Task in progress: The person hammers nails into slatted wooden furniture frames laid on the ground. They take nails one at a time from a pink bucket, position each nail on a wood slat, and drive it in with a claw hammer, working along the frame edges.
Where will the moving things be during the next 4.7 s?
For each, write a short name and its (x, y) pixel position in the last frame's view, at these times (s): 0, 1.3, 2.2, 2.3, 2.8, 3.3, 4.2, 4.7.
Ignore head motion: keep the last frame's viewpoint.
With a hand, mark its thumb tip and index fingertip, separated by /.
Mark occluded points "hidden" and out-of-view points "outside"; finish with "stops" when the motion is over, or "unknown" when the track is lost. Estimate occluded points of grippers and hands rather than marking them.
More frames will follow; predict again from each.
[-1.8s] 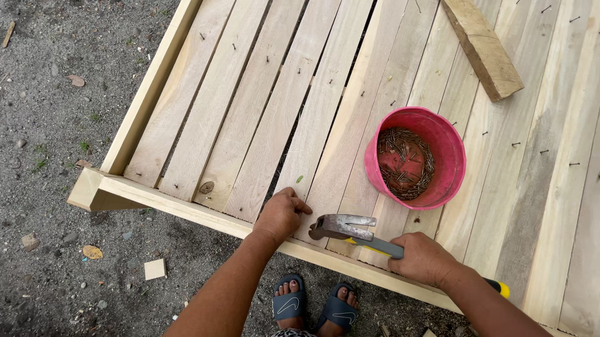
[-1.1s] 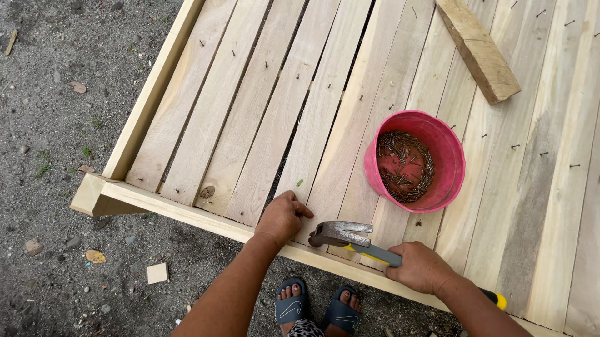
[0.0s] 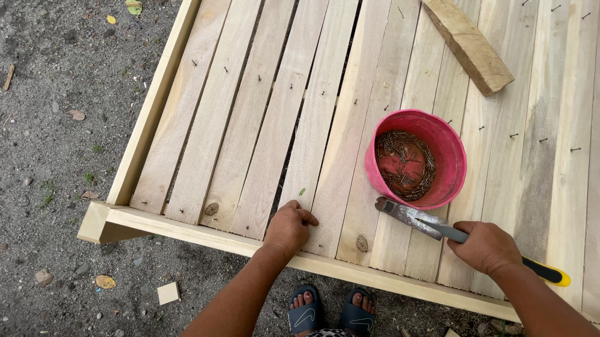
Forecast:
claw hammer with grey and yellow handle: (450, 233) (437, 235) (439, 228) (439, 229) (438, 229) (444, 247) (431, 257) (422, 254)
left hand: (301, 228)/(315, 227) (402, 171)/(400, 172) (342, 234)/(342, 233) (345, 243)/(349, 240) (345, 250)/(351, 247) (347, 252)/(350, 250) (351, 256)/(349, 248) (331, 232)/(344, 226)
right hand: (449, 241)/(450, 241) (440, 240)/(442, 242) (440, 237)/(442, 236) (441, 237)/(442, 234) (443, 240)/(444, 239) (449, 264)/(452, 259) (437, 276)/(436, 268) (432, 272)/(434, 266)

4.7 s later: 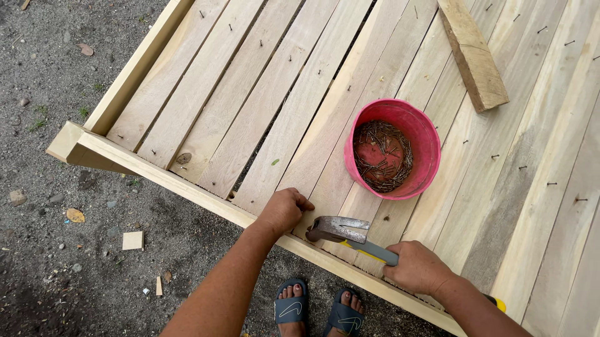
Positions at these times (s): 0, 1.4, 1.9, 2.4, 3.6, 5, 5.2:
claw hammer with grey and yellow handle: (381, 253) (385, 247) (380, 250) (379, 253) (385, 256) (451, 253) (450, 254)
left hand: (298, 211)/(312, 209) (298, 211)/(310, 210) (300, 211)/(309, 210) (300, 211)/(311, 211) (298, 210)/(313, 212) (372, 170)/(371, 160) (368, 172)/(369, 172)
right hand: (384, 271)/(389, 267) (386, 266)/(391, 265) (385, 270)/(391, 269) (382, 275)/(387, 274) (387, 278)/(390, 277) (451, 263)/(450, 260) (449, 262)/(448, 259)

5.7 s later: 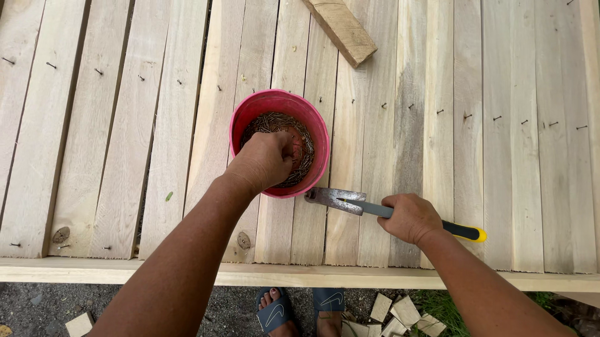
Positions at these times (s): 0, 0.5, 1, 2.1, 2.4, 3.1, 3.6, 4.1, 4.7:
claw hammer with grey and yellow handle: (381, 211) (381, 211) (380, 210) (376, 239) (376, 239) (362, 236) (358, 240) (358, 221) (353, 233)
small steel nail: hidden (289, 141) (274, 142) hidden hidden (275, 246) stops
left hand: (282, 159)/(285, 158) (286, 162)/(288, 158) (280, 158)/(282, 146) (272, 248)/(275, 245) (271, 248)/(275, 245) (273, 251)/(274, 245) (271, 251)/(272, 245) (250, 241)/(271, 230) (262, 238)/(266, 230)
right hand: (381, 219)/(384, 218) (381, 219)/(385, 219) (381, 218)/(383, 215) (379, 247)/(380, 245) (379, 248)/(381, 245) (360, 253)/(362, 245) (359, 258)/(360, 247) (355, 244)/(359, 233) (351, 253)/(355, 245)

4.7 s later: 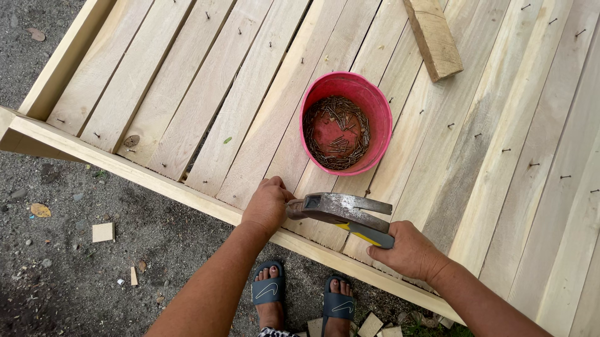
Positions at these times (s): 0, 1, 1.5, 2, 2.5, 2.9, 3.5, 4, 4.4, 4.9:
claw hammer with grey and yellow handle: (377, 236) (372, 234) (406, 226) (422, 214) (423, 214) (422, 215) (421, 213) (417, 228) (416, 231) (415, 233)
small steel nail: hidden hidden hidden hidden hidden hidden (343, 160) (334, 187) (328, 207) (321, 229)
left hand: (289, 209)/(296, 204) (286, 208)/(295, 204) (282, 191)/(297, 185) (327, 151)/(326, 147) (332, 160)/(334, 157) (330, 146)/(343, 137) (340, 166)/(341, 164) (322, 231)/(326, 230) stops
right hand: (369, 253)/(374, 248) (374, 254)/(373, 246) (407, 238)/(405, 233) (420, 225)/(421, 223) (420, 222)/(421, 222) (419, 222)/(421, 224) (419, 222)/(420, 221) (418, 238)/(417, 235) (416, 241)/(416, 239) (416, 245)/(416, 243)

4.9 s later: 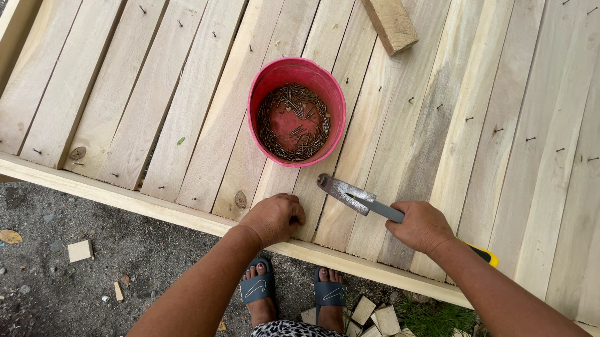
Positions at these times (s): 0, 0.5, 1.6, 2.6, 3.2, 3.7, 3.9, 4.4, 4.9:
claw hammer with grey and yellow handle: (390, 213) (387, 235) (371, 231) (373, 232) (377, 225) (372, 226) (373, 234) (409, 199) (418, 185)
left hand: (295, 225)/(297, 224) (294, 230)/(296, 226) (281, 210)/(298, 201) (279, 209)/(298, 199) (281, 205)/(298, 197) (275, 209)/(297, 197) (274, 208)/(296, 197) (281, 206)/(296, 199) (303, 142)/(303, 134)
right hand: (391, 225)/(392, 223) (386, 250)/(385, 242) (376, 251)/(376, 244) (380, 249)/(378, 244) (383, 244)/(380, 236) (381, 244)/(375, 236) (381, 247)/(375, 241) (411, 214)/(409, 208) (415, 198)/(418, 197)

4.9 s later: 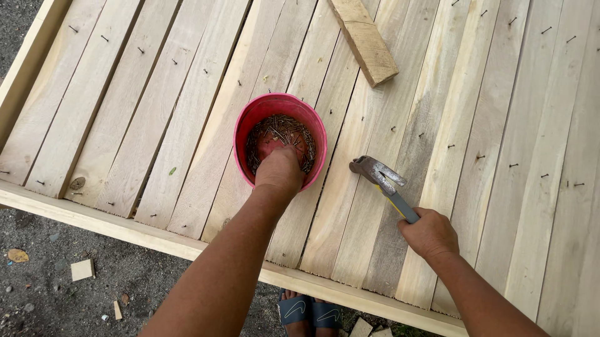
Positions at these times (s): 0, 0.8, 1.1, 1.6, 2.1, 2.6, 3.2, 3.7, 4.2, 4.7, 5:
claw hammer with grey and yellow handle: (405, 209) (404, 211) (403, 210) (414, 217) (435, 246) (402, 255) (403, 259) (395, 265) (390, 268) (383, 259) (387, 257)
pink bucket of nails: (280, 143) (308, 162) (310, 162) (318, 161) (386, 157) (391, 153) stops
small steel nail: hidden hidden hidden hidden hidden (302, 240) (308, 249) (313, 257) stops
left hand: (290, 169)/(291, 160) (339, 174)/(348, 167) (324, 166)/(328, 158) (354, 163)/(355, 155) (413, 155)/(414, 149) (299, 238)/(302, 235) (310, 256)/(314, 255) (310, 259)/(312, 257) (308, 259)/(310, 256) (294, 241)/(308, 233) (301, 251)/(311, 246)
right hand: (403, 222)/(406, 220) (400, 224)/(403, 221) (400, 224)/(403, 220) (410, 234)/(414, 232) (440, 258)/(433, 252) (410, 269)/(405, 262) (411, 273)/(410, 269) (400, 284)/(401, 276) (397, 287)/(392, 273) (392, 280)/(396, 274) (396, 283)/(399, 275)

